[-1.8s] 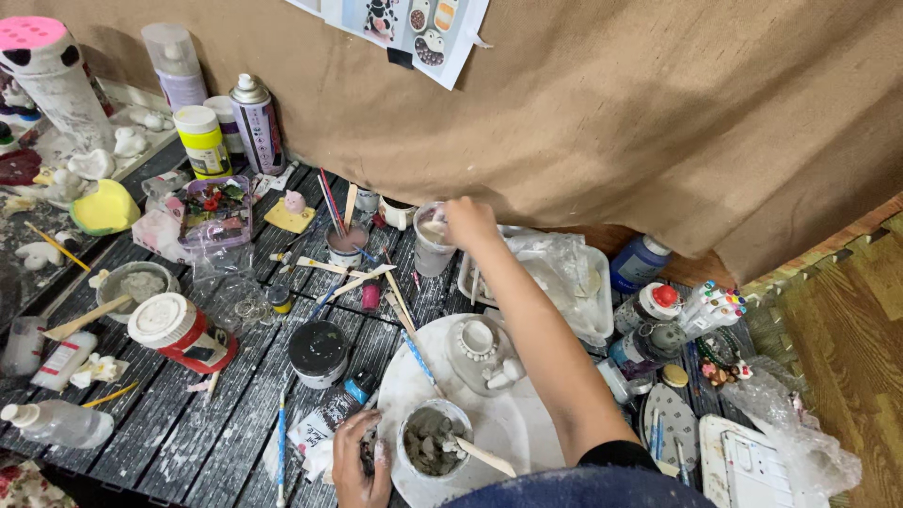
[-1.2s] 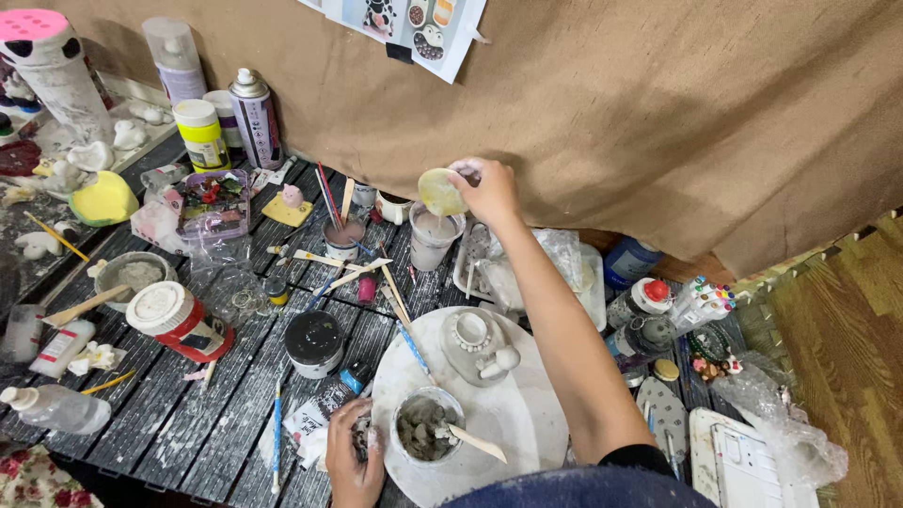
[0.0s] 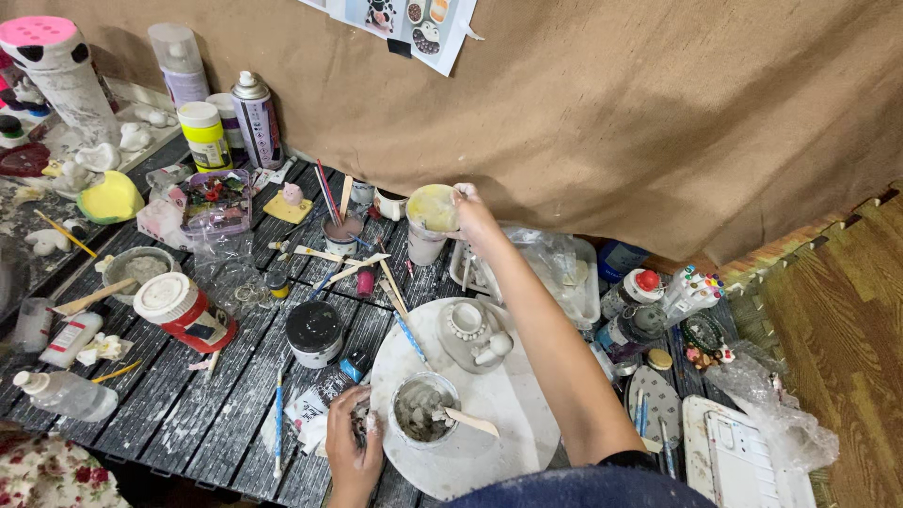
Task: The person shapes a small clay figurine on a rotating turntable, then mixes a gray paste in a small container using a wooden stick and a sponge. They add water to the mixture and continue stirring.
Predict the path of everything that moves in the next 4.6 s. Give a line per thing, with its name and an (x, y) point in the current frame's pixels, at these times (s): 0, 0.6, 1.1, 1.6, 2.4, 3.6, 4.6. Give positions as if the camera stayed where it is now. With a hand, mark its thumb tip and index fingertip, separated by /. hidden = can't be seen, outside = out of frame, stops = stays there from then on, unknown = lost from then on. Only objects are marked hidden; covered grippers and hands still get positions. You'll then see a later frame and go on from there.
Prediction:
round yellow sponge: (433, 210) (402, 253) (399, 313) (394, 302) (410, 315) (423, 332) (468, 366)
white round turntable: (464, 398) (464, 398) (464, 398) (464, 398) (464, 398) (461, 367) (459, 359)
left hand: (373, 415)/(362, 391) (365, 381)/(355, 360) (378, 346)/(374, 316) (380, 335)/(384, 307) (322, 368)/(327, 336) (380, 429)/(377, 410) (425, 453)/(417, 428)
right hand: (453, 189)/(448, 188) (425, 230)/(417, 226) (407, 296)/(404, 285) (386, 279)/(382, 270) (393, 272)/(394, 276) (412, 265)/(421, 305) (460, 304)/(466, 341)

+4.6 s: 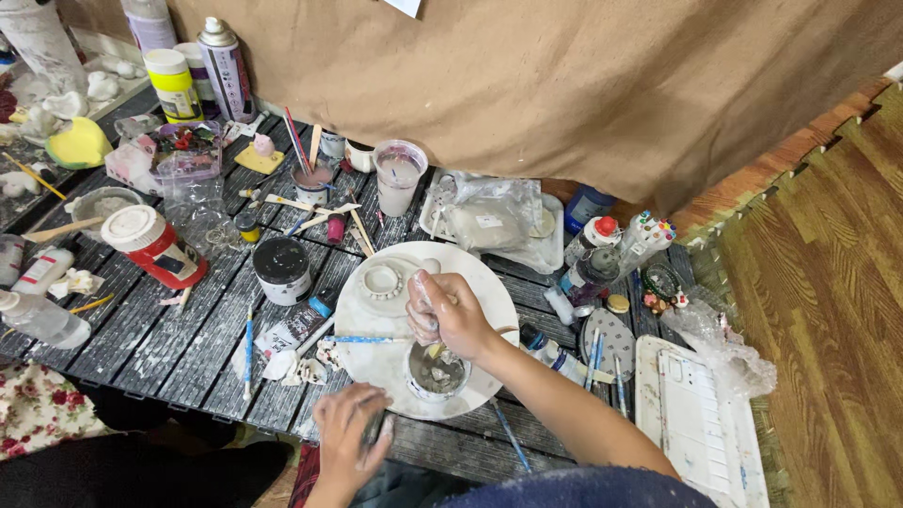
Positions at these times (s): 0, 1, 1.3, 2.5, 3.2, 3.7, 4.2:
round yellow sponge: (433, 336) (445, 325) (456, 321) (445, 330) (461, 327) (443, 325) (462, 333)
left hand: (394, 422)/(386, 398) (431, 365)/(431, 346) (433, 366)/(432, 346) (437, 374)/(427, 355) (436, 369)/(428, 349) (437, 350)/(428, 343) (423, 380)/(434, 352)
right hand: (425, 274)/(431, 312) (470, 286)/(435, 287) (486, 282)/(456, 325) (465, 296)/(448, 338) (474, 287)/(459, 333) (450, 305)/(440, 300) (439, 320)/(445, 333)

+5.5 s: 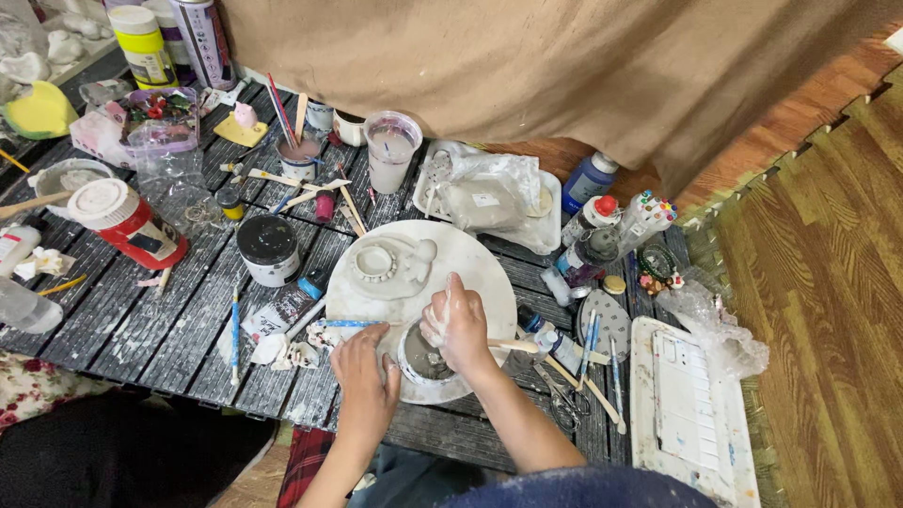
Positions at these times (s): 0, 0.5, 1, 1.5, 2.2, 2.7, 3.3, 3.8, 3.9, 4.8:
round yellow sponge: hidden hidden (429, 321) (426, 330) (194, 351) (194, 357) (189, 368) stops
wooden stirring stick: (508, 344) (508, 344) (508, 344) (508, 344) (508, 344) (468, 343) (477, 351) (479, 343) (480, 341) (463, 345)
left hand: (389, 359)/(382, 327) (391, 361)/(383, 328) (358, 379)/(351, 355) (398, 354)/(393, 336) (172, 355)/(159, 356) (204, 368)/(174, 357) (446, 414)/(390, 336) (449, 398)/(389, 331) (450, 397)/(390, 330) (447, 398)/(398, 332)
right hand: (456, 274)/(455, 324) (462, 270)/(458, 322) (427, 336)/(428, 301) (426, 341)/(433, 297) (505, 381)/(487, 389) (491, 351)/(489, 340) (488, 355)/(489, 345) (486, 343)/(479, 339) (488, 339)/(479, 338) (477, 351)/(461, 351)

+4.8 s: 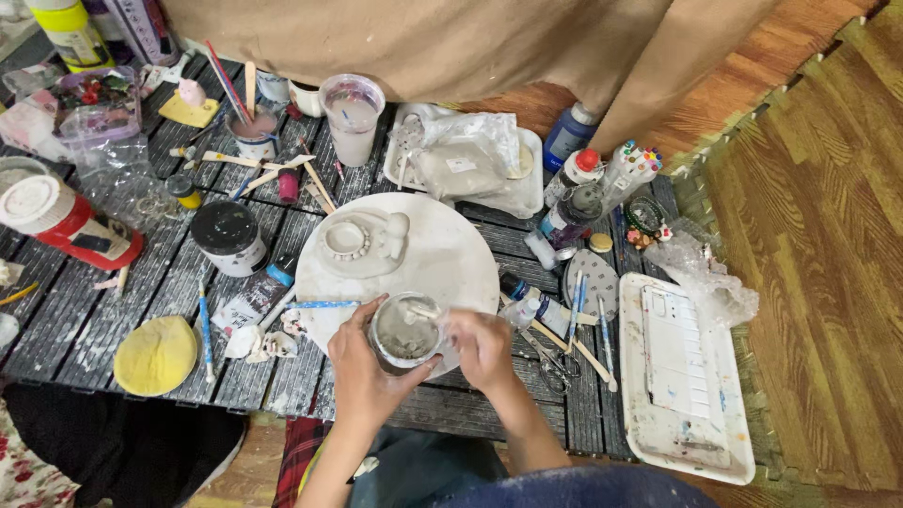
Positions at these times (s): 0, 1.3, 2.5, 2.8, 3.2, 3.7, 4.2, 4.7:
wooden stirring stick: (430, 315) (447, 317) (459, 305) (445, 313) (449, 311) (463, 345) (477, 328) (474, 322)
right hand: (461, 313)/(445, 315) (474, 304)/(460, 312) (449, 305)/(453, 304) (446, 291)/(450, 298) (457, 272)/(455, 296) (485, 325)/(464, 341) (508, 311)/(491, 324) (494, 307)/(480, 318)

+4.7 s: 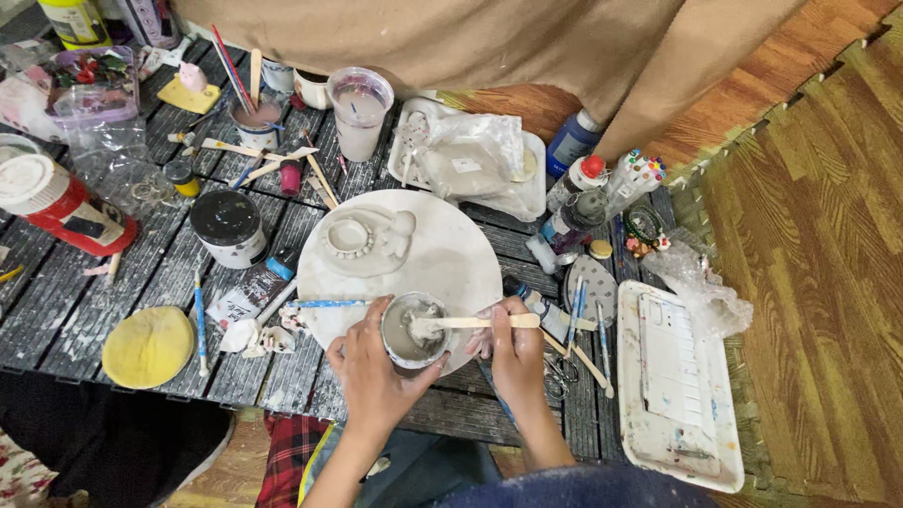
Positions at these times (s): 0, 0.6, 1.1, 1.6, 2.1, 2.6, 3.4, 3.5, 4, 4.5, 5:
wooden stirring stick: (480, 322) (458, 342) (442, 328) (462, 318) (467, 342) (466, 334) (491, 311) (489, 318) (476, 329) (470, 334) (459, 320)
right hand: (498, 308)/(484, 319) (469, 332)/(464, 342) (450, 333)/(448, 335) (470, 300)/(462, 318) (482, 346)/(473, 343) (479, 328)/(472, 335) (492, 317)/(496, 313) (485, 315)/(493, 316) (460, 326)/(465, 323) (460, 339)/(471, 329) (446, 320)/(458, 319)

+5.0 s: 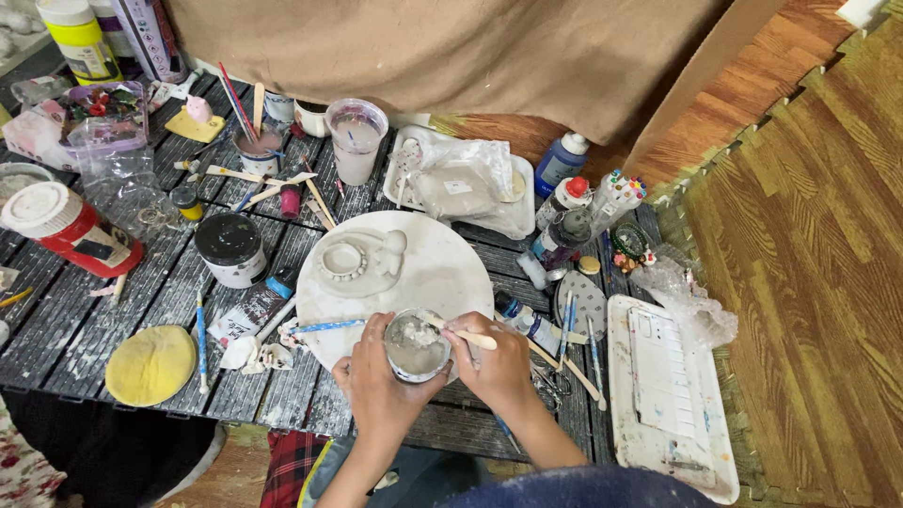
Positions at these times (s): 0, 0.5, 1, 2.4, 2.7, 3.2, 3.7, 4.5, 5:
small container of gray paste: (418, 346) (395, 346) (385, 343) (390, 341) (391, 342) (390, 341) (391, 342) (392, 342) (385, 346)
wooden stirring stick: (459, 330) (419, 317) (434, 326) (477, 299) (459, 316) (471, 327) (468, 323) (490, 318) (450, 305)
left hand: (445, 372)/(388, 315) (416, 382)/(383, 307) (407, 384)/(372, 303) (412, 379)/(370, 304) (412, 380)/(372, 304) (411, 380)/(370, 304) (412, 379)/(371, 304) (414, 377)/(372, 306) (404, 387)/(370, 307)
right hand: (446, 331)/(457, 330) (410, 326)/(413, 318) (420, 340)/(424, 331) (468, 289)/(472, 302) (451, 315)/(453, 318) (471, 324)/(467, 327) (469, 313)/(467, 324) (494, 306)/(486, 315) (444, 310)/(446, 311)

